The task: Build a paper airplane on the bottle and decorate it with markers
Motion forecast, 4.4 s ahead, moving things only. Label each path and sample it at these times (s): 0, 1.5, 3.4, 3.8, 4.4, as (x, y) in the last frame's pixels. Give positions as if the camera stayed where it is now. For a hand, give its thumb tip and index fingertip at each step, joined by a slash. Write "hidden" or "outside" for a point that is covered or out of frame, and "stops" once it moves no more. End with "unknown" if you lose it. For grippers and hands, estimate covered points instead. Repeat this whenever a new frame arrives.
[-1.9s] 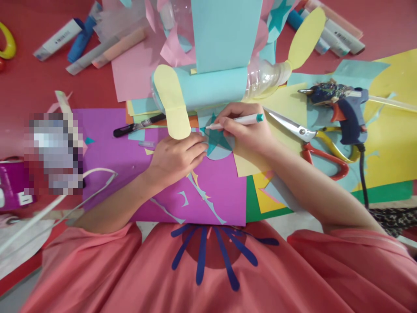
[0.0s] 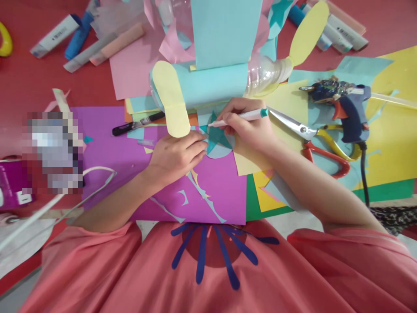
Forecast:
white marker with teal tip: (238, 118) (240, 121) (365, 55) (324, 47) hidden
left hand: (204, 147)/(205, 146) (204, 147)/(205, 146) (204, 147)/(205, 147) (204, 147)/(205, 146) (193, 141)/(204, 139)
right hand: (223, 119)/(222, 127) (224, 122)/(227, 131) (349, 62)/(316, 56) (282, 67)/(298, 42) unknown

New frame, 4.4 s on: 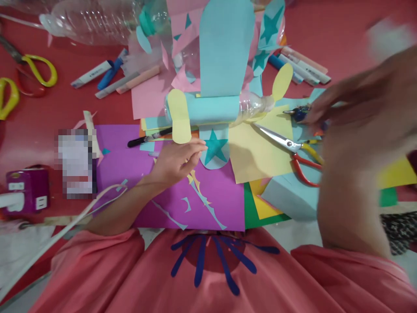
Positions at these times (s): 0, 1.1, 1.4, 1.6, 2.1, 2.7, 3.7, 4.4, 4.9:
white marker with teal tip: hidden (227, 161) (264, 121) (265, 124) (270, 135) (284, 149) (381, 132) (378, 127) (308, 104)
plastic bottle airplane with blue and yellow paper: (216, 107) (207, 86) (186, 80) (187, 81) (189, 85) (187, 63) (220, 100) (201, 97) (201, 97)
dark blue hot glue gun: (309, 116) (309, 116) (309, 116) (309, 116) (309, 116) (309, 116) (346, 99) (347, 98) (340, 102)
left hand: (196, 151)/(206, 150) (183, 112)/(162, 67) (143, 76)/(132, 41) unknown
right hand: (369, 89)/(319, 108) (218, 169)/(209, 168) (273, 118)/(282, 121) (277, 129)/(271, 138) (284, 134)/(282, 136) (294, 150)/(287, 153) (344, 133)/(375, 128) (341, 131)/(366, 122) (276, 118)/(286, 101)

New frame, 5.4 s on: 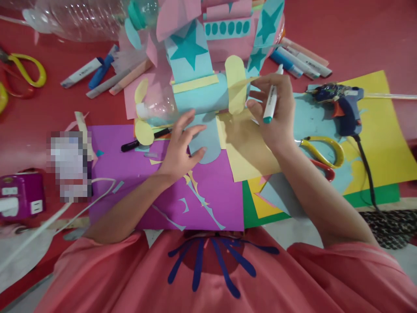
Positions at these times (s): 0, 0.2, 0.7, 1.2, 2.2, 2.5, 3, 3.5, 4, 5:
white marker with teal tip: (273, 96) (302, 119) (261, 149) (272, 124) (258, 137) (245, 142) (227, 138) (224, 140) (225, 140) (245, 137)
plastic bottle airplane with blue and yellow paper: (197, 97) (198, 102) (197, 102) (206, 99) (209, 106) stops
left hand: (203, 145)/(204, 128) (205, 148)/(210, 133) (202, 149)/(204, 126) (208, 151)/(217, 126) (208, 154)/(216, 132) (209, 155)/(214, 131) (205, 153)/(210, 126) stops
right hand: (246, 100)/(259, 88) (285, 105)/(277, 116) (263, 140)/(233, 139) (269, 113)/(243, 117) (249, 132)/(231, 135) (238, 136)/(222, 137) (206, 139)/(211, 140) (206, 142)/(207, 144) (208, 142)/(210, 145) (224, 136)/(228, 141)

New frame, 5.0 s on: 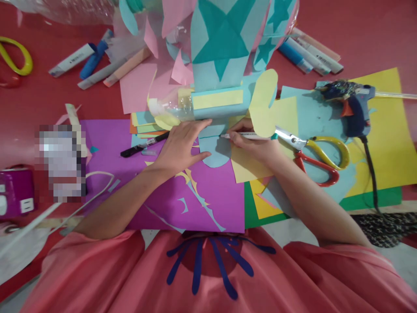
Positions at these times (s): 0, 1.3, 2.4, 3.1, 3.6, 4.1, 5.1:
white marker with teal tip: (249, 136) (262, 137) (257, 142) (235, 169) (232, 173) (242, 134) (239, 136)
right hand: (226, 134)/(231, 140) (237, 135)/(242, 140) (235, 138)/(240, 142) (215, 163)/(217, 170) (213, 168)/(212, 173) (229, 133)/(221, 131) (223, 137)/(217, 133)

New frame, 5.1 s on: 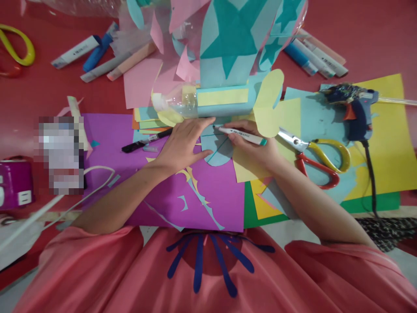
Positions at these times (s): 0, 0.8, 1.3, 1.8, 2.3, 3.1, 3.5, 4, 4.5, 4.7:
white marker with teal tip: (242, 136) (239, 144) (235, 156) (244, 149) (243, 132) (251, 139) (256, 142) (257, 144) (258, 145) (260, 140)
left hand: (208, 150)/(215, 121) (201, 143)/(215, 122) stops
right hand: (226, 136)/(220, 131) (226, 145)/(218, 143) (221, 160)/(213, 160) (226, 150)/(220, 152) (228, 131)/(222, 128) (232, 135)/(236, 143) (240, 142)/(247, 149) (242, 145)/(249, 151) (245, 145)/(248, 151) (246, 139)/(246, 146)

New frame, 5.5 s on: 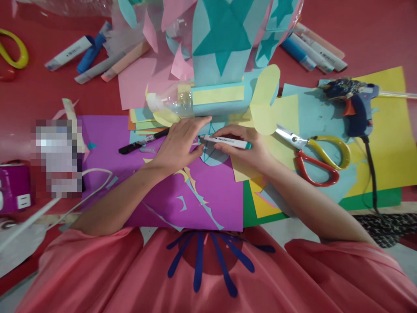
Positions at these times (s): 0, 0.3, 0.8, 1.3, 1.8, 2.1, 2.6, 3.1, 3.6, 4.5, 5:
white marker with teal tip: (226, 142) (227, 142) (236, 144) (250, 146) (257, 145) (258, 144) (243, 131) (241, 132) (244, 131) (240, 136) (242, 132)
right hand: (213, 147)/(210, 141) (214, 144)/(211, 142) (222, 148)/(221, 148) (233, 150)/(238, 154) (238, 153)/(246, 151) (240, 150)/(245, 149) (228, 128)/(230, 133) (225, 130)/(226, 134) (227, 129)/(227, 135) (222, 136)/(225, 139) (226, 130)/(229, 135)

